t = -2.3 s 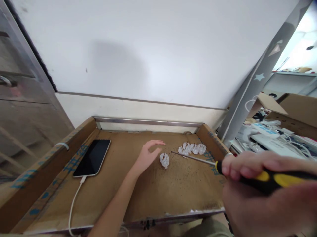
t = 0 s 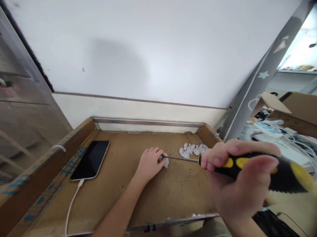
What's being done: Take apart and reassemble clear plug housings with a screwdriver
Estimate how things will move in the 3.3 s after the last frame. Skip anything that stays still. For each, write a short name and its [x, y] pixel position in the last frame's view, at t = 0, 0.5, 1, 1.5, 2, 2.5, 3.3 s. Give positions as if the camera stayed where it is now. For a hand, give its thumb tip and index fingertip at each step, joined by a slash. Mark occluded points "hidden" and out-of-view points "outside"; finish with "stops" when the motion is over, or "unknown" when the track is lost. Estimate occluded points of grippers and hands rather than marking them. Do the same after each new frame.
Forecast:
black and yellow screwdriver: [202, 161] [200, 156] [200, 147] [189, 134] [195, 130] [191, 127] [191, 127]
left hand: [163, 158]/[164, 158] [164, 158]/[164, 158] [164, 158]/[165, 158] [165, 158]/[163, 156] [168, 159]/[167, 151] [168, 160]/[168, 152] [168, 160]/[165, 156]
right hand: [268, 165]/[240, 157] [254, 148]/[231, 147] [224, 119]/[219, 128] [205, 103]/[195, 110] [193, 110]/[193, 104] [192, 100]/[200, 99] [190, 109]/[195, 104]

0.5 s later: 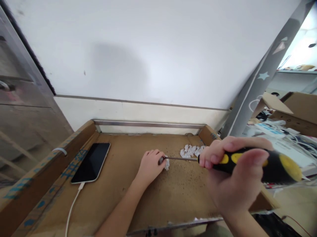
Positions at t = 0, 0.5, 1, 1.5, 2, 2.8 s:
black and yellow screwdriver: [201, 159] [200, 150] [189, 136] [195, 132] [191, 129] [191, 129]
left hand: [164, 160]/[165, 160] [165, 160]/[166, 160] [165, 160]/[164, 158] [169, 161]/[168, 153] [169, 161]/[169, 154] [169, 162]/[166, 158]
right hand: [255, 151]/[232, 149] [224, 122]/[219, 131] [205, 105]/[195, 112] [193, 113]/[193, 106] [191, 103]/[200, 101] [190, 111]/[195, 106]

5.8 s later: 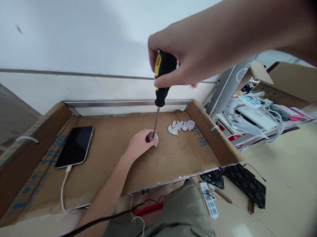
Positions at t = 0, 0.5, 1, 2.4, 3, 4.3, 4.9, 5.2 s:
black and yellow screwdriver: hidden [161, 100] [158, 102] [157, 101] [161, 105] [169, 103] [166, 100] [163, 101]
clear plug housing: [155, 139] [155, 139] [155, 140] [154, 140] [156, 141] [171, 138] [160, 138] [158, 139]
left hand: [156, 140]/[156, 133] [156, 138]/[158, 134] [156, 138]/[157, 136] [156, 138]/[157, 136] [156, 139]/[157, 135] [101, 131]/[83, 121] [156, 138]/[157, 132] [157, 138]/[157, 136]

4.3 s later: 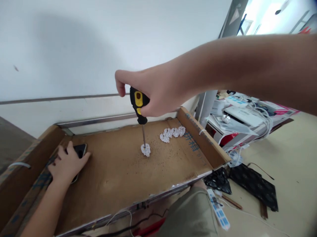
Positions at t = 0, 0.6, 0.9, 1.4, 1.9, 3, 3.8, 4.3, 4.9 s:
black and yellow screwdriver: [142, 119] [141, 117] [137, 118] [152, 120] [205, 161] hidden [165, 155] [163, 157] [157, 119]
clear plug housing: [146, 150] [144, 150] [142, 151] [143, 152] [142, 150] [124, 138] stops
clear plug housing: [164, 138] [164, 138] [164, 138] [164, 138] [164, 138] [151, 150] [152, 152] stops
left hand: [94, 149]/[77, 141] [148, 149]/[149, 143] [149, 149]/[149, 147] [147, 149]/[149, 146] [144, 147]/[148, 144] [154, 154]/[152, 141] [153, 156]/[152, 149] stops
right hand: [143, 111]/[123, 90] [139, 109]/[135, 92] [135, 111]/[129, 95] [159, 112]/[157, 95] [227, 178]/[237, 162] unknown

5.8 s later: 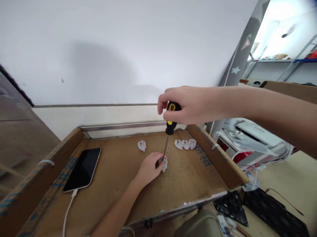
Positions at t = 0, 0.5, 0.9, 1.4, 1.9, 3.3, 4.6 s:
black and yellow screwdriver: [170, 130] [166, 130] [164, 130] [170, 129] [170, 133] [167, 133] [171, 132]
right hand: [163, 115]/[164, 113] [155, 117]/[160, 115] [161, 122]/[155, 115] [173, 122]/[163, 113] [172, 127]/[161, 117] [172, 128]/[158, 123] [177, 127]/[167, 119]

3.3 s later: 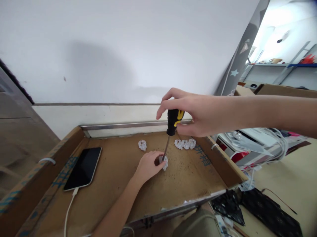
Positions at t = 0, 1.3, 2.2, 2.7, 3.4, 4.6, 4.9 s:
black and yellow screwdriver: [171, 131] [174, 131] [183, 129] [183, 132] [178, 133] stops
left hand: [164, 162]/[164, 156] [166, 163]/[165, 156] [165, 165]/[164, 156] [167, 169]/[164, 157] stops
right hand: [176, 127]/[161, 122] [180, 126]/[170, 118] [195, 126]/[187, 117] [195, 129]/[185, 121] [180, 129]/[181, 121] [190, 123]/[177, 120] unknown

